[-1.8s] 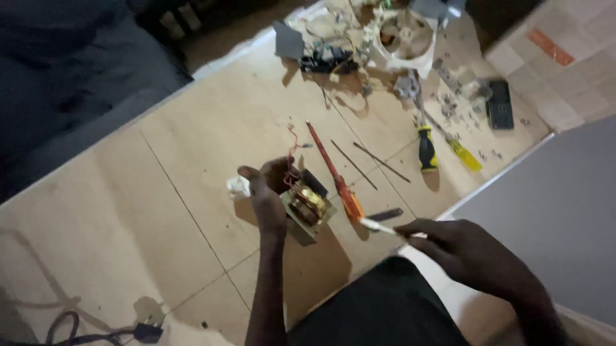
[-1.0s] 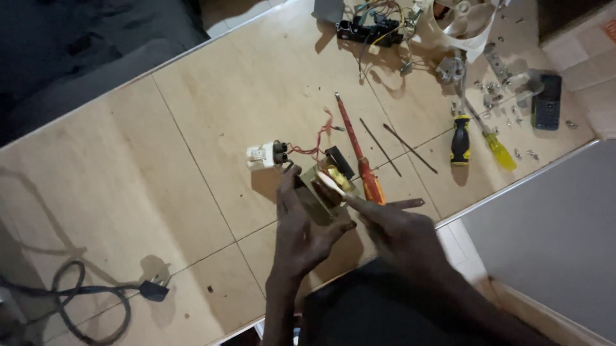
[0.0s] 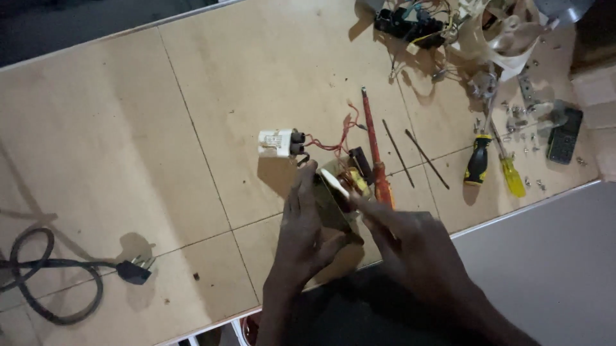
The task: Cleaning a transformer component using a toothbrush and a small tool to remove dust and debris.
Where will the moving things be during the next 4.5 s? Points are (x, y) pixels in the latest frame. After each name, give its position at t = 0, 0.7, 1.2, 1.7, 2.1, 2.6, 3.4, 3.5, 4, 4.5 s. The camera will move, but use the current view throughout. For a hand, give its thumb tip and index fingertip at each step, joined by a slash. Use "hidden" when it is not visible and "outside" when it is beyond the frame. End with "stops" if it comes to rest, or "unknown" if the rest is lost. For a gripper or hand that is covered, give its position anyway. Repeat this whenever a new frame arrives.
white and green toothbrush: (350, 196) (361, 231) (391, 225) (385, 207) (392, 202) (406, 137) (357, 171) (336, 167) (332, 170) (319, 159)
metal transformer with wired capacitor: (340, 194) (341, 198) (343, 197) (346, 196) (345, 193) (347, 200) (351, 196) (353, 194) (348, 191) (345, 195)
left hand: (355, 233)/(312, 168) (353, 241)/(313, 171) (353, 234)/(316, 173) (354, 232)/(317, 172) (358, 240)/(315, 173) (353, 238)/(315, 182) (348, 224)/(319, 171) (355, 232)/(316, 169) (341, 207)/(308, 168) (348, 218)/(305, 173)
right hand: (367, 227)/(351, 192) (380, 257)/(364, 239) (401, 228)/(397, 220) (393, 211)/(391, 202) (394, 205)/(399, 196) (417, 133)/(418, 135) (356, 158)/(358, 155) (336, 137)/(338, 142) (326, 158)/(328, 163) (311, 139)/(318, 144)

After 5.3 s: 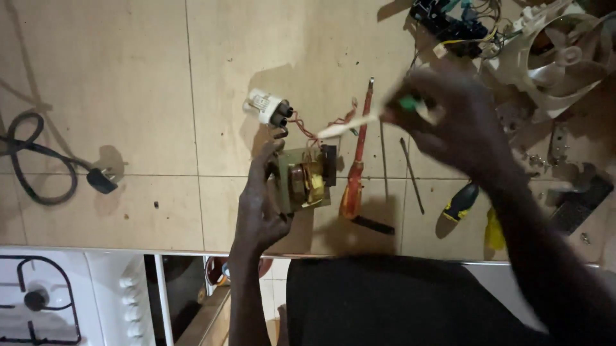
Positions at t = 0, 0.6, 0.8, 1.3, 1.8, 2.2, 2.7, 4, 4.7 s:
white and green toothbrush: (369, 118) (343, 155) (347, 153) (383, 161) (384, 158) (351, 168) (352, 159) (381, 219) (368, 210)
metal transformer with wired capacitor: (304, 180) (304, 185) (300, 183) (305, 180) (308, 184) (302, 186) (294, 186) (308, 184) (279, 219)
left hand: (294, 208)/(274, 142) (289, 215)/(281, 137) (287, 214)/(277, 138) (289, 203)/(285, 135) (300, 207)/(287, 148) (286, 225)/(278, 153) (289, 224)/(270, 154) (285, 218)/(290, 146) (267, 234)/(276, 192)
right hand: (385, 112)/(391, 108) (353, 156)/(355, 146) (359, 151)/(361, 147) (400, 168)/(400, 163) (394, 162)/(397, 155) (372, 180)/(363, 159) (380, 154)/(370, 153) (396, 225)/(388, 214) (380, 233)/(373, 212)

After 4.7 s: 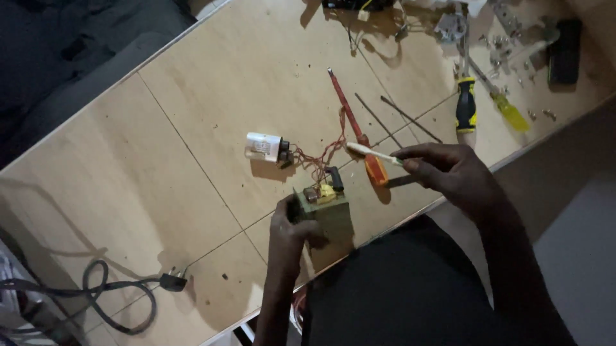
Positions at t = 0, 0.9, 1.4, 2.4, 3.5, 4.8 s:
white and green toothbrush: (387, 158) (398, 168) (430, 152) (359, 175) (352, 180) (399, 184)
metal transformer with wired capacitor: (323, 213) (329, 211) (345, 210) (322, 210) (324, 207) (318, 210)
left hand: (321, 228)/(308, 196) (322, 226)/(314, 203) (326, 180)/(311, 156) (345, 188)/(332, 167) (338, 186)/(333, 171) (328, 154)/(314, 163)
right hand: (407, 167)/(392, 158) (418, 170)/(402, 161) (450, 155)/(433, 146) (374, 194)/(359, 175) (367, 206)/(351, 173) (420, 191)/(400, 177)

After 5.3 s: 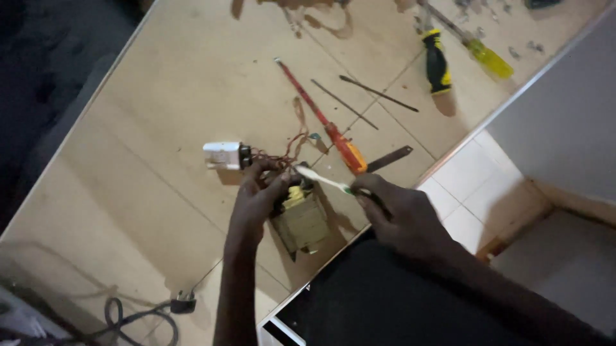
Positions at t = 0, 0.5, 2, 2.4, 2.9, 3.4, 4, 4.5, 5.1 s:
white and green toothbrush: (339, 185) (344, 222) (298, 233) (321, 194) (286, 235) (271, 203) (279, 220) (303, 238) (348, 263)
metal transformer with wired capacitor: (301, 219) (299, 224) (297, 212) (279, 229) (289, 219) (291, 216) (292, 204) (296, 210) (296, 212)
left hand: (289, 169)/(282, 164) (228, 217)/(262, 196) (243, 230)/(266, 206) (237, 240)/(246, 221) (244, 235)/(257, 220) (251, 223)/(259, 208) (250, 224)/(263, 210) stops
right hand: (361, 201)/(353, 186) (372, 231)/(354, 217) (320, 245)/(308, 231) (341, 207)/(336, 191) (314, 251)/(290, 232) (303, 222)/(276, 203) (314, 239)/(287, 225) (331, 253)/(309, 237) (361, 268)/(344, 266)

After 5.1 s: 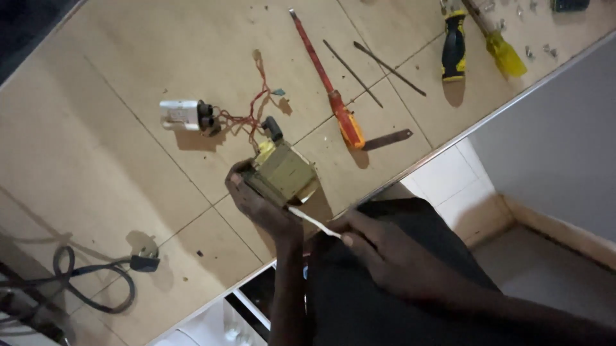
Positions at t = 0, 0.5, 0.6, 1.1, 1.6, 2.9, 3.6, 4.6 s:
white and green toothbrush: (330, 233) (342, 231) (337, 220) (308, 219) (272, 218) (312, 236) (447, 221) (349, 159)
metal transformer with wired capacitor: (283, 175) (288, 167) (287, 168) (286, 168) (280, 171) (276, 180) (278, 182) (276, 188)
left hand: (235, 179)/(250, 166) (236, 165)/(260, 156) (234, 166)/(261, 157) (237, 165)/(261, 151) (225, 170)/(252, 158) (226, 172)/(242, 172) (307, 228)/(232, 170) (248, 203)/(241, 177)
right hand: (343, 238)/(325, 236) (362, 227)/(335, 237) (354, 222)/(326, 222) (300, 214)/(307, 226) (274, 205)/(296, 230) (319, 254)/(315, 251) (452, 231)/(441, 200) (376, 150)/(361, 167)

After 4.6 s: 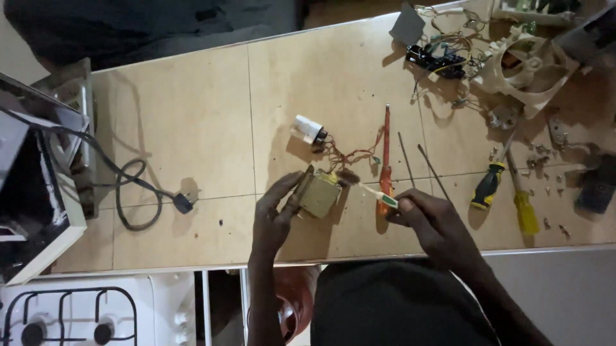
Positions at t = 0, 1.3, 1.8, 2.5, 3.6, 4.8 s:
white and green toothbrush: (381, 197) (320, 151) (323, 148) (327, 155) (370, 154) (352, 174)
metal transformer with wired capacitor: (319, 194) (314, 173) (315, 176) (318, 179) (310, 190) (317, 188)
left hand: (295, 192)/(302, 174) (295, 175)/(302, 154) (294, 166)/(304, 156) (298, 163)/(308, 154) (275, 189)/(292, 167) (296, 166)/(306, 157)
right hand: (402, 199)/(386, 208) (308, 158)/(314, 154) (316, 153)/(316, 152) (323, 163)/(323, 156) (385, 159)/(381, 134) (358, 182)/(351, 170)

